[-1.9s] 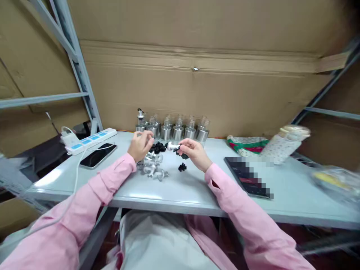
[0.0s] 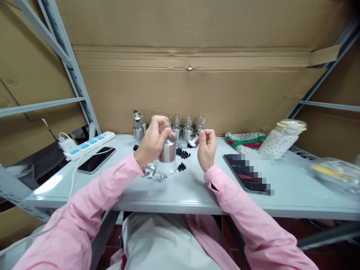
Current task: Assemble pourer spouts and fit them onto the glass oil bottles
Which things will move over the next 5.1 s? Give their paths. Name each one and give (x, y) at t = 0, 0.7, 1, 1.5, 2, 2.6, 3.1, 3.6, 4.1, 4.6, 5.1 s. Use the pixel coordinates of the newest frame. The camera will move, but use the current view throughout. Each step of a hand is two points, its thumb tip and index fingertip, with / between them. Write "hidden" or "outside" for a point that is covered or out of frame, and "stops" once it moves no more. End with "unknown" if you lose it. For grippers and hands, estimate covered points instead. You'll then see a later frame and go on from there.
assembled silver and black pourer spout: (193, 142) (181, 146) (167, 152) (169, 155) (175, 157) (149, 95) (151, 115) stops
glass oil bottle with steel sleeve: (167, 153) (168, 181) (168, 184) (168, 185) (173, 186) (150, 123) (152, 131) (150, 133) stops
silver spout body: hidden hidden hidden hidden hidden hidden hidden hidden hidden (159, 160) (175, 160)
left hand: (170, 128)/(167, 126) (177, 168)/(165, 150) (177, 171)/(165, 151) (176, 171)/(167, 157) (180, 171)/(169, 161) (155, 103)/(147, 99) (153, 121)/(148, 118) (144, 128)/(144, 120) (150, 151)/(151, 152) (160, 157)/(159, 157) (172, 162)/(173, 161)
right hand: (202, 130)/(201, 137) (195, 129)/(192, 136) (177, 137)/(177, 142) (176, 140)/(179, 146) (178, 149)/(180, 148) (197, 121)/(196, 121) (190, 131)/(189, 131) (184, 137)/(183, 138) (186, 136)/(186, 141) (185, 137)/(185, 141) (176, 152)/(176, 156)

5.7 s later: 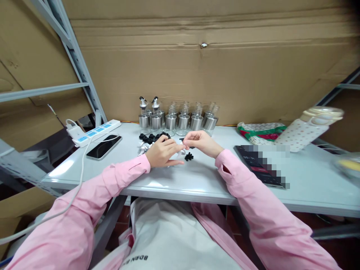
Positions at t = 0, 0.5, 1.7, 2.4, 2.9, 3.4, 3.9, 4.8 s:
small black spout cap: hidden (188, 151) (187, 140) (185, 143) hidden hidden hidden hidden
right hand: (182, 144)/(183, 145) (187, 152)/(190, 154) (190, 139)/(188, 138) (187, 144)/(188, 145) (187, 144)/(179, 142) (187, 146)/(180, 146) (187, 147)/(180, 147) (185, 144)/(180, 146)

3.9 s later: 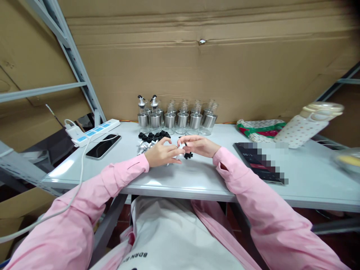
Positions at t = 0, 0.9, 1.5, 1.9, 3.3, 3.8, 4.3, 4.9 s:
silver spout body: (182, 146) (181, 145) (181, 140) (183, 137) (183, 136) (183, 135) (184, 138) (183, 135)
black ribbed spout stopper: hidden hidden hidden hidden hidden (167, 135) (175, 141) (171, 138)
left hand: (182, 163)/(183, 153) (182, 162)/(184, 152) (159, 130)/(161, 122) (153, 136)/(155, 135) (160, 136)/(166, 133) (165, 136)/(167, 134) (173, 146)/(174, 141) (172, 144)/(168, 140)
right hand: (186, 145)/(179, 145) (184, 142)/(179, 145) (186, 133)/(182, 136) (188, 130)/(185, 133) (188, 130)/(185, 132) (188, 128)/(186, 130) (188, 131)/(184, 134) (191, 131)/(186, 130)

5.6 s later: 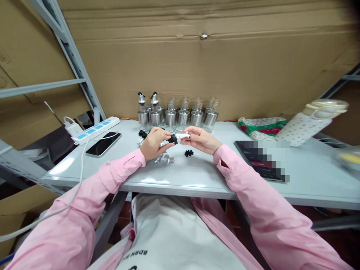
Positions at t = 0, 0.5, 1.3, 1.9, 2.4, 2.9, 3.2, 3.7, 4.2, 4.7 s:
right hand: (190, 137)/(185, 133) (188, 140)/(183, 134) (186, 142)/(184, 138) (184, 143)/(182, 139) (178, 138)/(175, 133) (177, 143)/(173, 137) (179, 143)/(174, 137) (179, 144)/(175, 142) (181, 145)/(175, 142) (180, 148)/(173, 141)

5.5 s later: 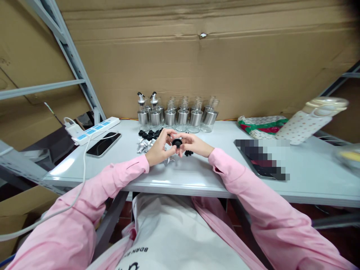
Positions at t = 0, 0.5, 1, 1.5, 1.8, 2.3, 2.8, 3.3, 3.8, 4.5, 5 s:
black ribbed spout stopper: (177, 143) (174, 147) (174, 149) (174, 140) (177, 138) (174, 139) (169, 138) (171, 146) stops
black spout lever: hidden hidden hidden hidden hidden hidden hidden (197, 140) (199, 143) (200, 147) (201, 149)
left hand: (176, 148)/(176, 136) (175, 152)/(178, 135) (174, 154)/(175, 144) (172, 145)/(171, 135) (177, 144)/(175, 134) (176, 144)/(177, 135) (170, 142)/(175, 136) (170, 148)/(178, 145) stops
right hand: (180, 149)/(172, 142) (179, 152)/(167, 147) (180, 153)/(169, 151) (175, 146)/(169, 139) (177, 143)/(182, 134) (178, 143)/(181, 140) (190, 129)/(188, 130) (199, 140)/(199, 139) (201, 139)/(199, 139) (198, 142)/(199, 141) (198, 148)/(199, 148)

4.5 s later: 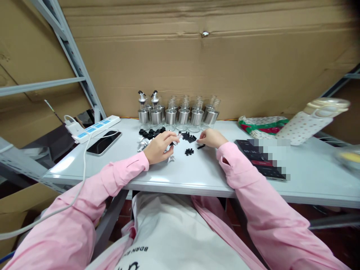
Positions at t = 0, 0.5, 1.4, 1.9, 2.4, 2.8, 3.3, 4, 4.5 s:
black spout lever: (201, 146) (201, 149) (184, 135) (184, 138) (186, 140) (186, 141) (186, 141) (186, 142) (185, 139)
left hand: (171, 147)/(179, 144) (171, 147)/(179, 144) (176, 147)/(178, 144) (177, 149)/(178, 143) (178, 152)/(180, 147) stops
right hand: (199, 142)/(200, 141) (199, 147)/(200, 147) (186, 132)/(191, 134) (182, 136)/(187, 135) (182, 136)/(188, 135) (181, 138)/(186, 137) (182, 138)/(185, 137) (182, 139)/(182, 136) (184, 138)/(181, 135)

